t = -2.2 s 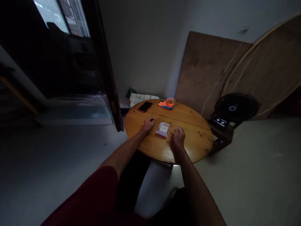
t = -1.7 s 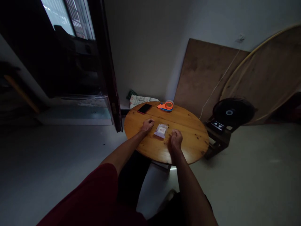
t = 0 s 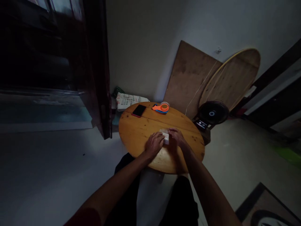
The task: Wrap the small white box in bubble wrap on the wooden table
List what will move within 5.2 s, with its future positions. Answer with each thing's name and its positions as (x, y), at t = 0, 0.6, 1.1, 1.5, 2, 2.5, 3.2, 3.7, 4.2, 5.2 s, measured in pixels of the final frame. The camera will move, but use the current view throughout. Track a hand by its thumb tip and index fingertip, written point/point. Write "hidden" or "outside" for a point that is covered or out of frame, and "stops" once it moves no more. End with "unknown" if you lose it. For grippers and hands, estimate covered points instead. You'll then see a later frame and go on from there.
left hand: (163, 140)/(166, 137) (163, 140)/(166, 138) (163, 139)/(165, 138) (163, 139)/(166, 136) (163, 140)/(166, 137) (163, 140)/(165, 136) (165, 136)/(166, 130) (165, 135)/(166, 135) (165, 135)/(166, 132) (164, 134)/(166, 130)
right hand: (169, 131)/(169, 130) (167, 131)/(166, 134) (166, 136)/(163, 136) (167, 141)/(165, 137) (169, 142)/(169, 137) (167, 141)/(165, 137) stops

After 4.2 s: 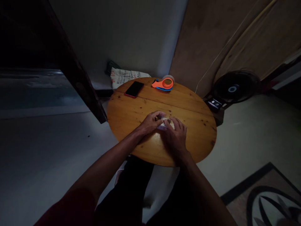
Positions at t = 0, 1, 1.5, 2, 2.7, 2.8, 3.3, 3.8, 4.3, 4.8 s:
left hand: (164, 121)/(166, 116) (163, 120)/(166, 114) (163, 118)/(164, 112) (164, 121)/(167, 114) (150, 109)/(150, 106) (149, 109)/(149, 106) (150, 110)/(151, 108) (159, 118)/(160, 111) (162, 122)/(163, 110) (162, 122)/(163, 110)
right hand: (167, 128)/(165, 122) (166, 128)/(165, 124) (175, 127)/(176, 120) (168, 128)/(165, 123) (186, 124)/(183, 122) (186, 124)/(182, 123) (184, 124)/(180, 124) (182, 127)/(180, 123) (169, 123)/(166, 122) (169, 117)/(169, 119)

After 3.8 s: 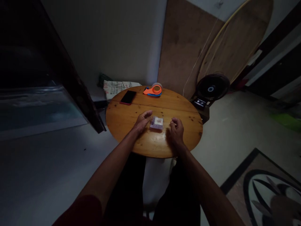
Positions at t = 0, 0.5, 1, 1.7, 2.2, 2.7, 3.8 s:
left hand: (152, 118)/(152, 112) (155, 121)/(155, 111) (155, 121)/(155, 112) (154, 121)/(155, 111) (158, 125)/(155, 109) (153, 119)/(155, 111) (155, 119)/(156, 114)
right hand: (172, 123)/(171, 120) (161, 120)/(158, 121) (161, 116)/(161, 118) (163, 118)/(160, 114) (164, 109)/(164, 112) (166, 102)/(166, 104) unknown

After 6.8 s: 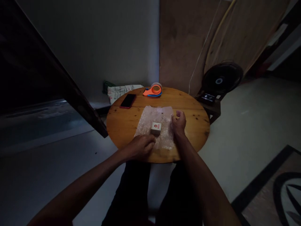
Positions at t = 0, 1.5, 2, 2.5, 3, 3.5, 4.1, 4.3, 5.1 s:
small white box: (156, 128) (176, 120) (187, 124) stops
left hand: (152, 145)/(155, 146) (164, 148)/(163, 126) (168, 149)/(166, 132) (159, 135)/(157, 125) (153, 138)/(150, 123) stops
right hand: (174, 116)/(175, 112) (177, 125)/(179, 118) (183, 124)/(183, 118) (166, 127)/(163, 124) (163, 125)/(162, 118) (159, 127)/(161, 122) (164, 134)/(165, 126) (166, 132)/(167, 126) (168, 131)/(167, 126)

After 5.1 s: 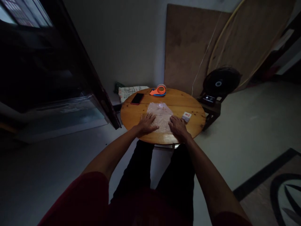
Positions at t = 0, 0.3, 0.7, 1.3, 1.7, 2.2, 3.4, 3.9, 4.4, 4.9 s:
small white box: (186, 117) (186, 117) (186, 117) (186, 117) (185, 116) (168, 109) (162, 119) stops
left hand: (159, 128)/(156, 116) (157, 130)/(155, 117) (162, 124)/(164, 116) (168, 121)/(172, 112) (170, 122)/(173, 114) (171, 121)/(173, 116) (158, 126)/(159, 109) (154, 123)/(157, 110) stops
right hand: (170, 122)/(170, 119) (171, 123)/(170, 119) (170, 123)/(170, 118) (170, 123)/(171, 118) (181, 117)/(184, 110) (169, 106)/(167, 106) (162, 121)/(159, 113) (162, 121)/(160, 115) stops

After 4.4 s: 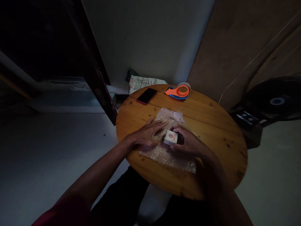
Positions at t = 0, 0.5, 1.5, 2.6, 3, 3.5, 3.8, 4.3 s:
left hand: (159, 144)/(169, 124) (159, 143)/(170, 124) (160, 144)/(170, 125) (167, 129)/(169, 120) (165, 129)/(168, 119) (165, 130)/(167, 118) (165, 130)/(166, 118) (164, 135)/(165, 128)
right hand: (172, 146)/(171, 134) (175, 145)/(173, 135) (178, 145)/(173, 131) (186, 129)/(185, 127) stops

